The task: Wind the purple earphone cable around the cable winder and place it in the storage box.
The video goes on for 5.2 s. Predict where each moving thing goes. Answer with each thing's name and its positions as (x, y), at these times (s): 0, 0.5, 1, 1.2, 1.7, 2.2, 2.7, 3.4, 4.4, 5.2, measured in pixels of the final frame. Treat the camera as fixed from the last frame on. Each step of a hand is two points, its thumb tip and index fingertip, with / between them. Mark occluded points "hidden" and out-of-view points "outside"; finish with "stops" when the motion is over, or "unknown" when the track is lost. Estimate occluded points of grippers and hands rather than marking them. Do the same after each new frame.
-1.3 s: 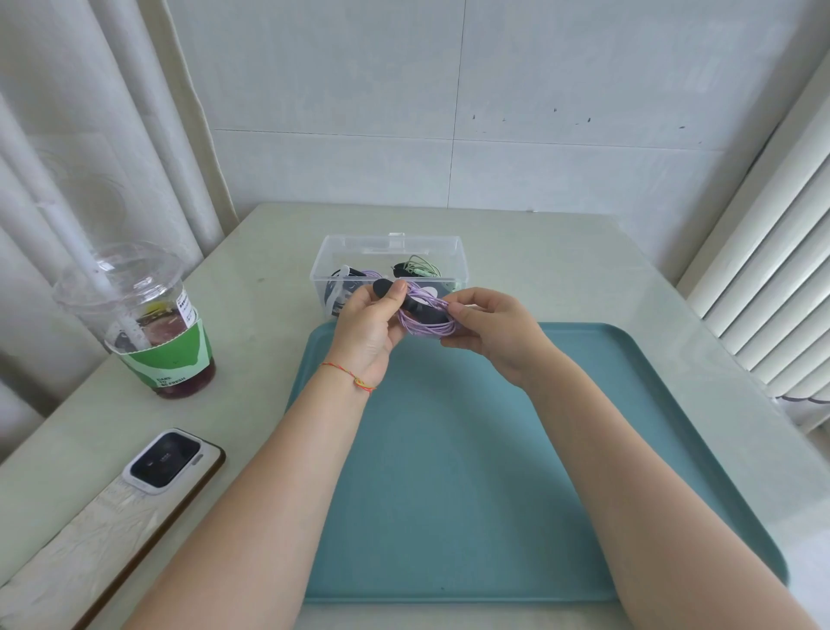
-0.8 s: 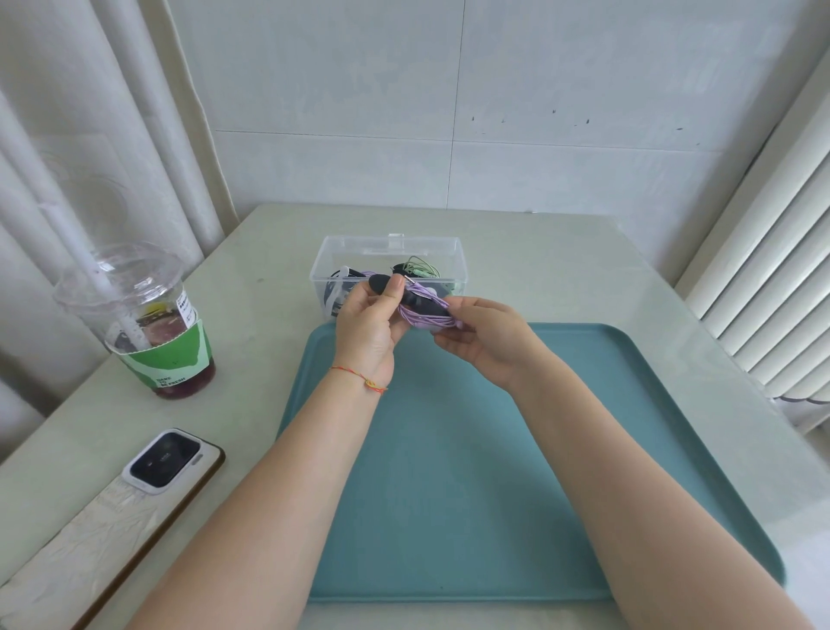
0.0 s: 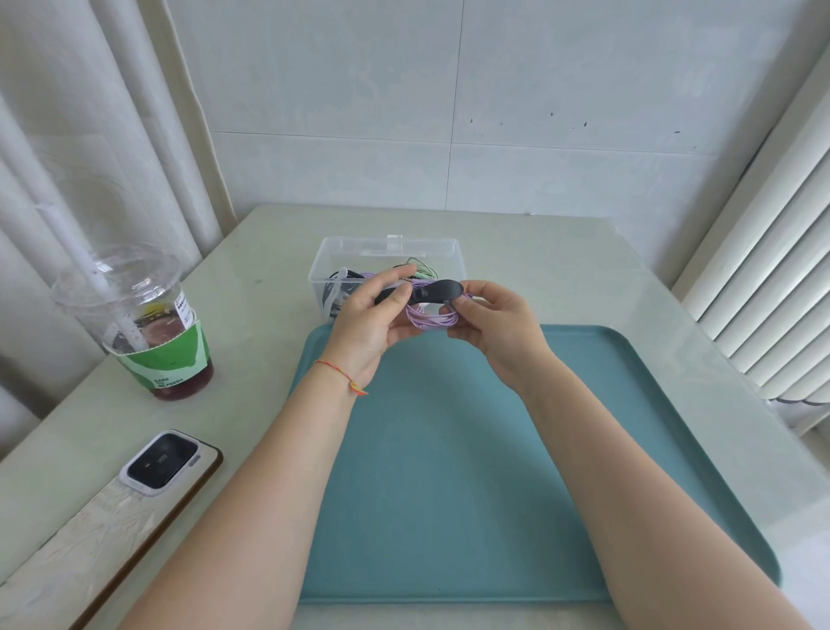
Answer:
purple earphone cable on black winder: (428, 300) (430, 320) (435, 316) (431, 312) (428, 301) (436, 312) (445, 298) (414, 221) (418, 295) hidden
left hand: (409, 286)/(415, 270) (419, 302)/(423, 302) (436, 313)/(435, 301) (434, 310)/(430, 295) (418, 295)/(405, 288) (425, 302)/(427, 304) (437, 305)/(436, 314) (338, 247)/(349, 255) (288, 217)/(317, 235) (352, 243)/(362, 239)
right hand: (455, 299)/(447, 292) (450, 295)/(454, 295) (446, 301)/(433, 313) (441, 295)/(428, 308) (444, 293)/(428, 294) (436, 296)/(439, 303) (446, 284)/(446, 290) (408, 215)/(403, 203) (470, 201)/(449, 198) (386, 282)/(396, 247)

